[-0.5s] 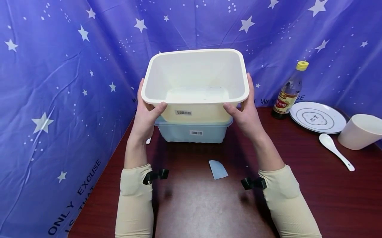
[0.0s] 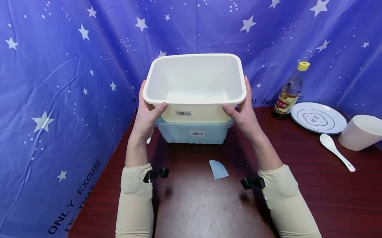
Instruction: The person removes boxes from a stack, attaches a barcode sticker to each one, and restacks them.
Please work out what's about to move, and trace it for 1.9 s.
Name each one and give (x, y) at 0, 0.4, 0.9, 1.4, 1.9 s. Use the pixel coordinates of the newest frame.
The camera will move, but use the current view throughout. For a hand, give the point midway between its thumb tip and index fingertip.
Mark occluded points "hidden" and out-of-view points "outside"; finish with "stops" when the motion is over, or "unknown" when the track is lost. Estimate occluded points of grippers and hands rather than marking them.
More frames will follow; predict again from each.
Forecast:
white plastic box: (195, 87) (195, 91) (195, 96) (194, 100) hidden
left hand: (159, 89) (160, 93) (162, 98) (165, 104) unknown
right hand: (239, 89) (235, 92) (233, 97) (229, 100) unknown

